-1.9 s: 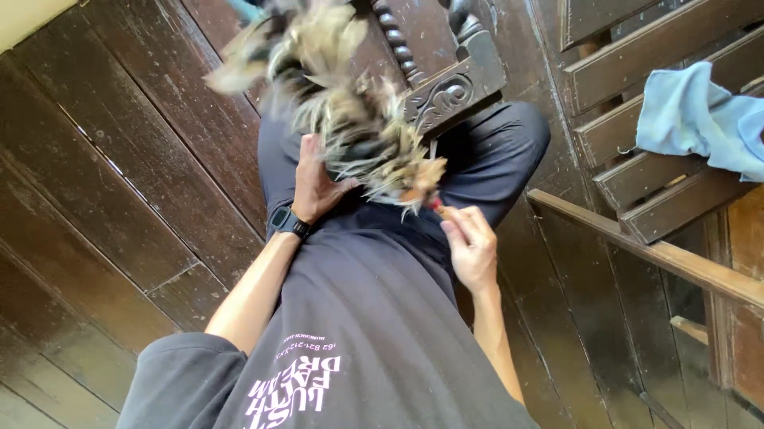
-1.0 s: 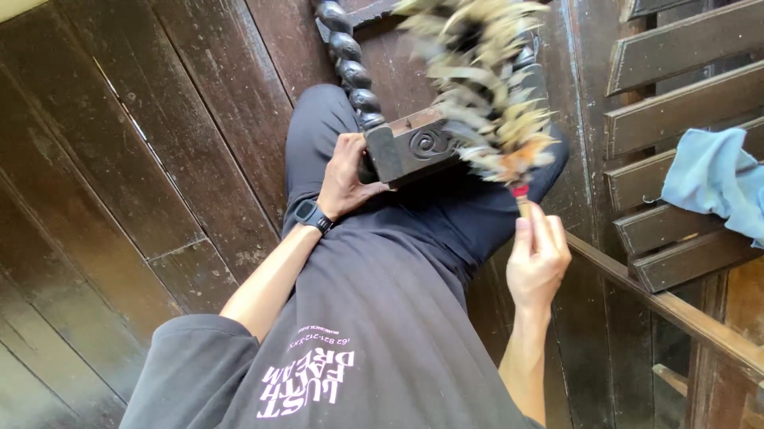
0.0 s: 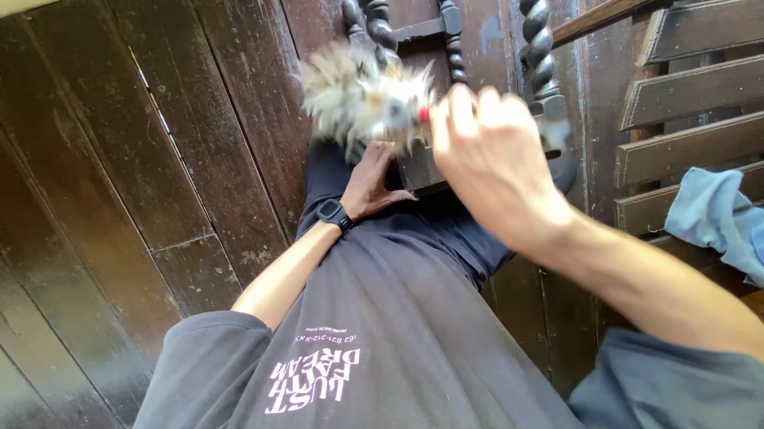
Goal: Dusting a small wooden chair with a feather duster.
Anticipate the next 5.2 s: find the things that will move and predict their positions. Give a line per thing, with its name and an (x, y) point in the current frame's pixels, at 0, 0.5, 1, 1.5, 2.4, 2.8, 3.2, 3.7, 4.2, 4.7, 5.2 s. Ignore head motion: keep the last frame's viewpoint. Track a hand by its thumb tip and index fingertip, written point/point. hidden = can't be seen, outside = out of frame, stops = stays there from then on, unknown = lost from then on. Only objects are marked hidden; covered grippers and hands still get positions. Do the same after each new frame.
feather duster: (376, 105) (517, 90) (502, 113) (450, 17) (447, 14) (547, 13) (423, 26) (547, 14) (427, 53) (479, 53) (500, 54)
small carved dark wooden chair: (460, 77) (461, 91) (462, 84) (460, 88) (463, 86) (459, 89) stops
right hand: (467, 122)/(466, 108) (694, 137)/(673, 114) (631, 92)/(618, 87) (550, 45)/(548, 39) (549, 28)/(553, 24) (648, 44)/(668, 56) (527, 43)/(534, 43) (632, 53)/(655, 65) (507, 123)/(508, 107) (490, 160)/(486, 149) (516, 158)/(511, 148)

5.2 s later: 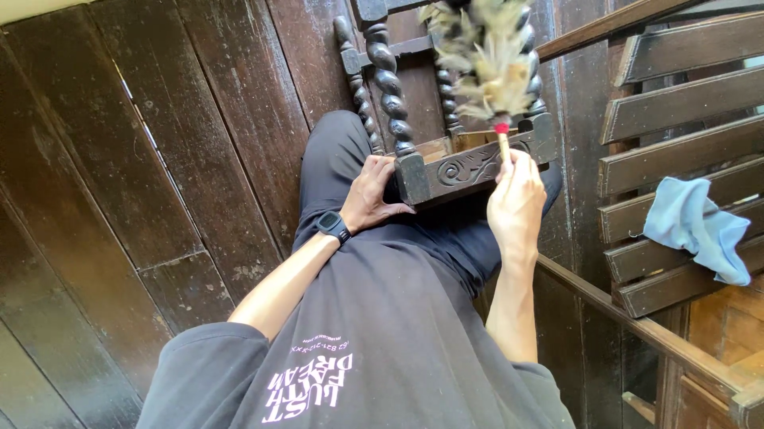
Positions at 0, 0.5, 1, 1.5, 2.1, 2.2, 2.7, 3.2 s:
feather duster: (489, 66) (422, 78) (533, 88) (572, 25) (469, 8) (432, 9) (458, 0) (528, 41)
right hand: (507, 164)/(502, 155) (489, 162)/(487, 148) (575, 204)/(579, 190) (600, 121)/(601, 94) (520, 86)/(515, 60) (503, 74)/(497, 49) (516, 61)/(509, 35) (549, 140)/(552, 120)

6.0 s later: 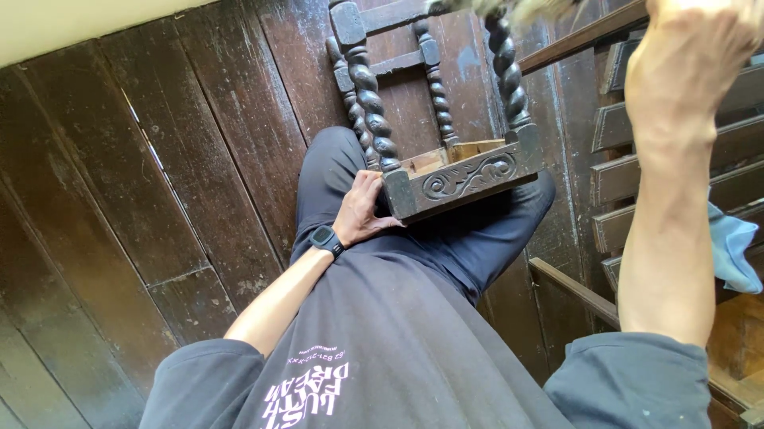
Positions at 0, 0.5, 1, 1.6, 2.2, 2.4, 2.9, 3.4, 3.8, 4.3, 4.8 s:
feather duster: (531, 6) (500, 2) (529, 27) (562, 57) stops
left hand: (401, 222)/(393, 176) (401, 223)/(392, 177) (356, 114)/(364, 102) outside/(463, 2) outside outside outside outside outside outside outside
right hand: outside outside/(709, 23) unknown

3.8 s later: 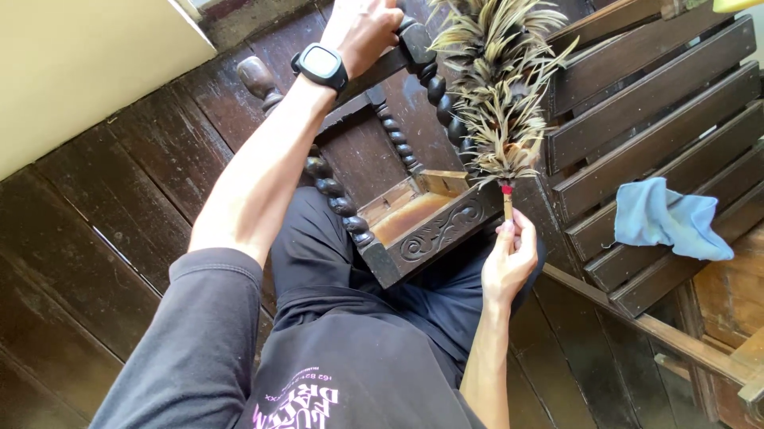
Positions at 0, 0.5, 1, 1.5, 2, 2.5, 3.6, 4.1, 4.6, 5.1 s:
feather duster: (501, 105) (502, 104) (500, 104) (442, 83) (538, 38) (491, 74) (476, 81) (425, 104) (490, 116) (350, 161)
small carved dark wooden chair: (380, 162) (385, 164) (386, 165) (390, 160) (388, 161) (390, 165) (389, 164) (389, 171) (389, 168) (395, 175)
left hand: (393, 31)/(395, 30) (400, 30)/(405, 25) (409, 30)/(413, 26) (347, 0)/(343, 13) (352, 91)/(341, 72) (338, 86)/(334, 85) (332, 83)/(326, 90) (313, 71)/(309, 77) (292, 77)/(275, 45) (338, 188)/(298, 158)
right hand: (507, 226)/(510, 213) (508, 226)/(511, 212) (508, 225)/(510, 212) (499, 193)/(500, 171) (539, 158)/(541, 136) (530, 160)/(527, 138) (530, 185)/(528, 163) (466, 216)/(471, 185) (498, 225)/(506, 194) (417, 262)/(403, 233)

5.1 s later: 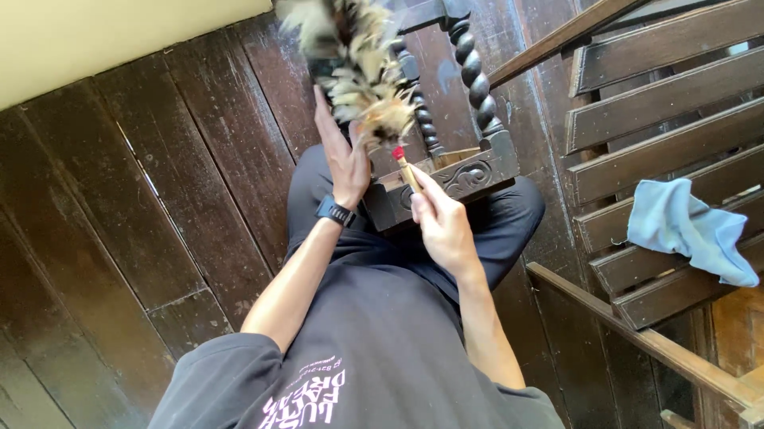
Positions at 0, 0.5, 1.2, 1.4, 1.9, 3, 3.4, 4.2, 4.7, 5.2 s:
feather duster: (368, 86) (518, 63) (343, 97) (414, 80) (390, 114) (447, 73) (385, 79) (467, 112) (488, 40) (483, 15)
left hand: (353, 123)/(321, 86) (346, 119)/(319, 91) (348, 128)/(336, 103) (338, 116)/(317, 85) stops
right hand: (417, 198)/(407, 167) (513, 168)/(513, 155) (425, 201)/(410, 177) (463, 189)/(453, 163) (495, 231)/(490, 197) (486, 169)/(485, 145) (435, 173)/(434, 145) (541, 218)/(534, 195) (530, 157)/(532, 119) (536, 108)/(533, 82)

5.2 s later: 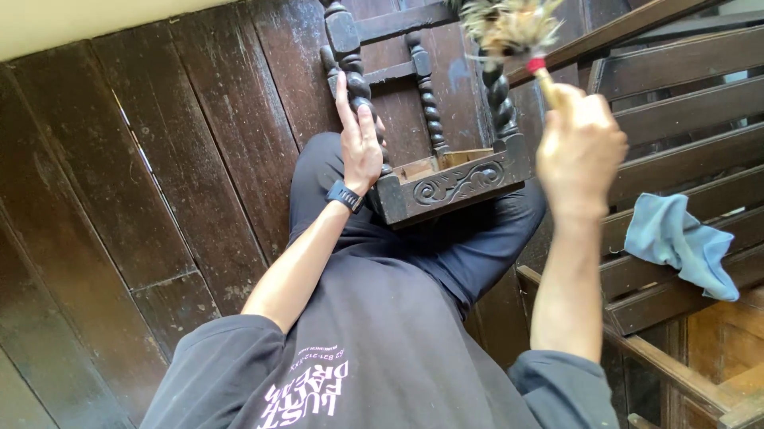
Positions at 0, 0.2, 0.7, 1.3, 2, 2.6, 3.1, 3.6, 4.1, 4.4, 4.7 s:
feather duster: (513, 21) (451, 39) (363, 63) (460, 52) (517, 86) (509, 103) (459, 139) (480, 157) (481, 45) (472, 46) (505, 116)
left hand: (361, 108)/(338, 77) (362, 107)/(338, 76) (365, 113)/(358, 92) (363, 105)/(341, 74) (362, 108)/(340, 77) (363, 111)/(340, 78) stops
right hand: (556, 116)/(556, 91) (493, 137)/(493, 114) (411, 167)/(406, 136) (467, 157)/(469, 137) (533, 193)/(539, 167) (548, 225)/(553, 203) (541, 249)/(541, 224) (635, 187)/(642, 176) (572, 15)/(586, 15) (555, 23)/(555, 16) (636, 54)/(647, 49)

